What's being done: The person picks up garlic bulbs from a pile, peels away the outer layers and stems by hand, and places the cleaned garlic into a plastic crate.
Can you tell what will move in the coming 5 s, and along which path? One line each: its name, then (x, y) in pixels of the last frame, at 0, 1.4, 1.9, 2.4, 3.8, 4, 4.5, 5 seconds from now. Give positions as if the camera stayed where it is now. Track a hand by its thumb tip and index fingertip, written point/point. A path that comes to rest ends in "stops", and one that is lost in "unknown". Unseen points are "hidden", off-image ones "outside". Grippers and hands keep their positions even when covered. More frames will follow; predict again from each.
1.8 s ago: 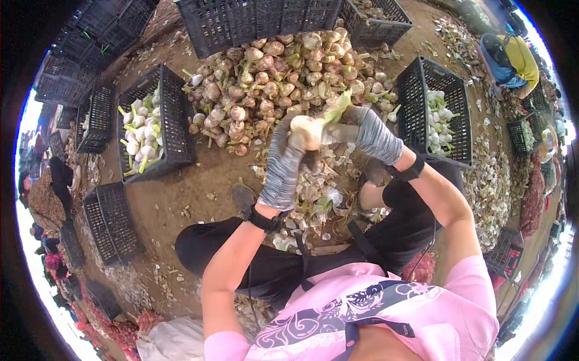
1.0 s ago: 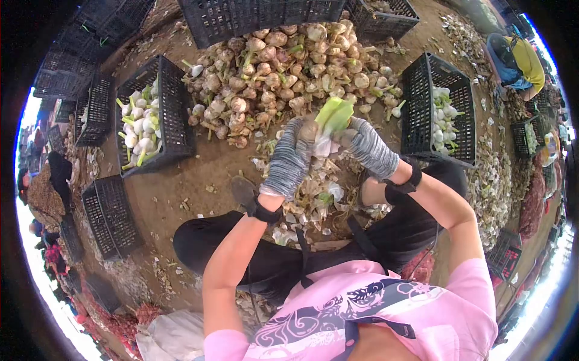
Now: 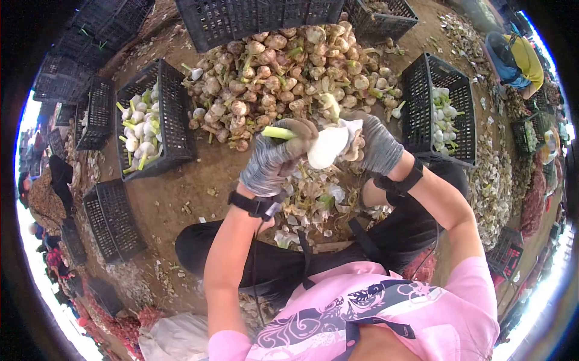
garlic bulb with green stem: (308, 141) (222, 115) hidden hidden hidden hidden hidden hidden
garlic bulb with green stem: hidden hidden hidden (311, 127) (307, 139) (316, 137) (317, 147) (304, 121)
left hand: (305, 146)/(306, 137) (209, 117)/(207, 114) (229, 104)/(227, 99) (307, 129)/(304, 123) (296, 124)/(312, 132) (287, 116)/(289, 112) (315, 133)/(313, 129) (281, 117)/(293, 112)
right hand: (343, 114)/(330, 123) (339, 158)/(336, 153) (364, 85)/(369, 88) (320, 130)/(322, 113) (332, 156)/(327, 146) (336, 141)/(333, 125) (347, 126)/(338, 121) (358, 134)/(334, 132)

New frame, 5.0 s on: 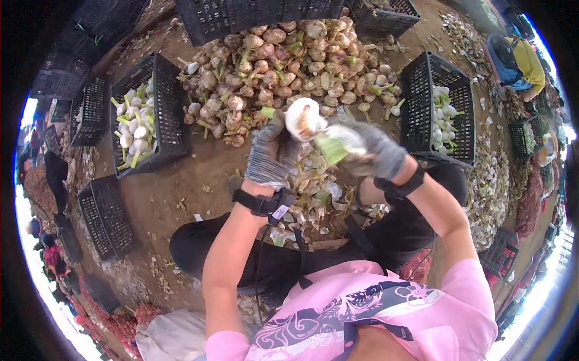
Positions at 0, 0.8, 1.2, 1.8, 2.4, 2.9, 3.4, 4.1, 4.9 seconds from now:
garlic bulb with green stem: (304, 119) (143, 107) hidden hidden hidden hidden hidden hidden hidden
large garlic bulb with green stem: hidden hidden (366, 85) (341, 75) (297, 110) (306, 111) (285, 126) (297, 109) (297, 134)
left hand: (280, 115)/(292, 109) (147, 115)/(146, 113) (228, 100)/(235, 96) (284, 122)/(268, 104) (318, 134)/(286, 93) (322, 137)/(292, 90) (249, 97)/(287, 108) (298, 120)/(294, 108) (265, 119)/(280, 106)
right hand: (359, 134)/(335, 131) (363, 125)/(364, 124) (372, 88)/(373, 91) (359, 79)/(360, 75) (325, 114)/(318, 100) (328, 120)/(322, 108) (311, 149)/(305, 132) (317, 142)/(321, 100) (344, 113)/(327, 108)

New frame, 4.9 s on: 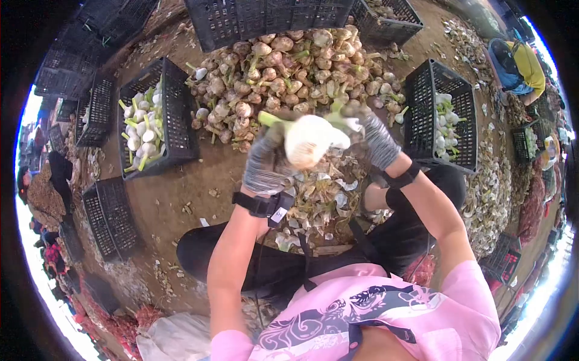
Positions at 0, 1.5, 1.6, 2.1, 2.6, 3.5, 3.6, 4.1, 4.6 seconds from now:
large garlic bulb with green stem: (307, 141) (157, 112) (138, 117) hidden hidden hidden hidden hidden hidden
garlic bulb with green stem: hidden hidden hidden hidden (309, 119) (293, 161) (312, 170) (302, 123) (308, 126)
left hand: (278, 126)/(291, 114) (162, 121)/(155, 120) (140, 121)/(138, 118) (261, 121)/(265, 118) (304, 137)/(287, 114) (290, 130)/(310, 128) (293, 123)/(302, 125) (312, 132)/(295, 111) (293, 123)/(301, 114)
right hand: (351, 122)/(335, 116) (337, 150)/(333, 147) (347, 145)/(345, 141) (368, 102)/(373, 98) (326, 118)/(323, 113) (316, 154)/(307, 142) (317, 149)/(309, 136) (318, 132)/(318, 118) (337, 139)/(328, 124)

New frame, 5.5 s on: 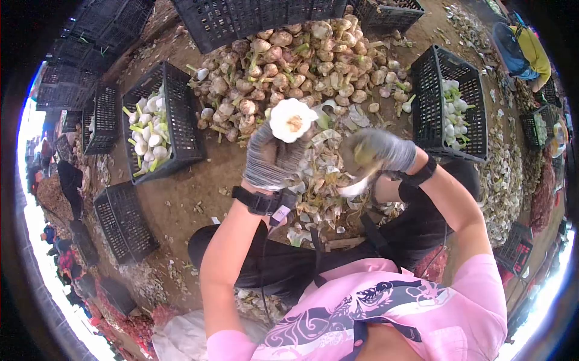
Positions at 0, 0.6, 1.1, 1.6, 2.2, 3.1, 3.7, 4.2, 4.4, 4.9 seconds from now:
garlic bulb with green stem: (291, 121) (316, 125) (447, 104) hidden hidden hidden hidden hidden hidden hidden
small garlic bulb with green stem: (374, 107) (374, 107) (374, 107) (374, 107) (318, 126) (313, 138) (325, 124) (320, 130) (321, 130) (322, 120)
left hand: (273, 118)/(292, 106) (300, 119)/(307, 119) (341, 140)/(340, 132) (331, 144)/(331, 140) (333, 137)/(318, 106) (304, 123)/(316, 132) (314, 115)/(326, 113) (313, 124)/(314, 119) (308, 127)/(317, 117) (309, 121)/(318, 113)
right hand: (356, 172)/(337, 161) (342, 177)/(333, 169) (455, 114)/(443, 96) (381, 108)/(377, 113) (340, 112)/(333, 113) (337, 144)/(331, 139) (358, 117)/(344, 111) (367, 110)/(348, 108) (356, 128)/(336, 131) (338, 127)/(334, 126)

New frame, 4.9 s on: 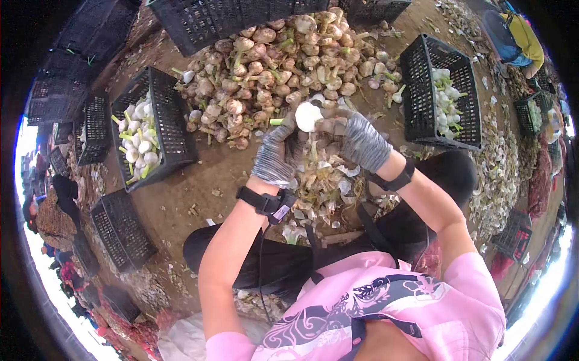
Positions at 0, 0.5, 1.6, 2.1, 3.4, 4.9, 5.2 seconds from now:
small garlic bulb with green stem: (308, 116) (319, 130) hidden hidden hidden hidden hidden
small garlic bulb with green stem: hidden hidden hidden (301, 117) (305, 130) (303, 123) (305, 119)
left hand: (293, 119)/(303, 110) (306, 129)/(311, 126) (296, 134)/(295, 129) (308, 127)/(303, 110) (320, 140)/(311, 114) (284, 105)/(304, 120) (310, 117)/(311, 110)
right hand: (323, 123)/(319, 122) (320, 142)/(321, 111) (318, 93)/(318, 95) (319, 109)/(315, 103) (348, 95)/(338, 93) (317, 126)/(311, 119) (324, 123)/(320, 117)

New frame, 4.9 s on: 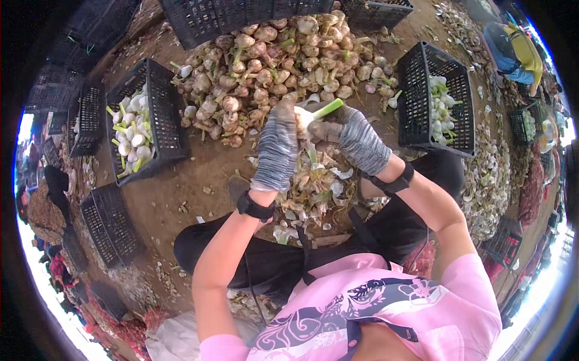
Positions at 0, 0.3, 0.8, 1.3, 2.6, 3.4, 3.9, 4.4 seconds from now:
small garlic bulb with green stem: (303, 121) (306, 117) (304, 120) (311, 111) (295, 114) (308, 121) (340, 126) hidden
left hand: (286, 102)/(305, 119) (313, 115)/(313, 108) (291, 109)/(296, 104) (313, 120)/(305, 106) (278, 115)/(287, 109) (298, 118)/(296, 112) (328, 136)/(323, 116) (315, 133)/(318, 129)
right hand: (318, 124)/(311, 118) (325, 122)/(320, 117) (328, 125)/(319, 116) (340, 120)/(330, 114) (358, 141)/(339, 120) (335, 123)/(327, 118) (354, 116)/(340, 113) (341, 88)/(337, 83)

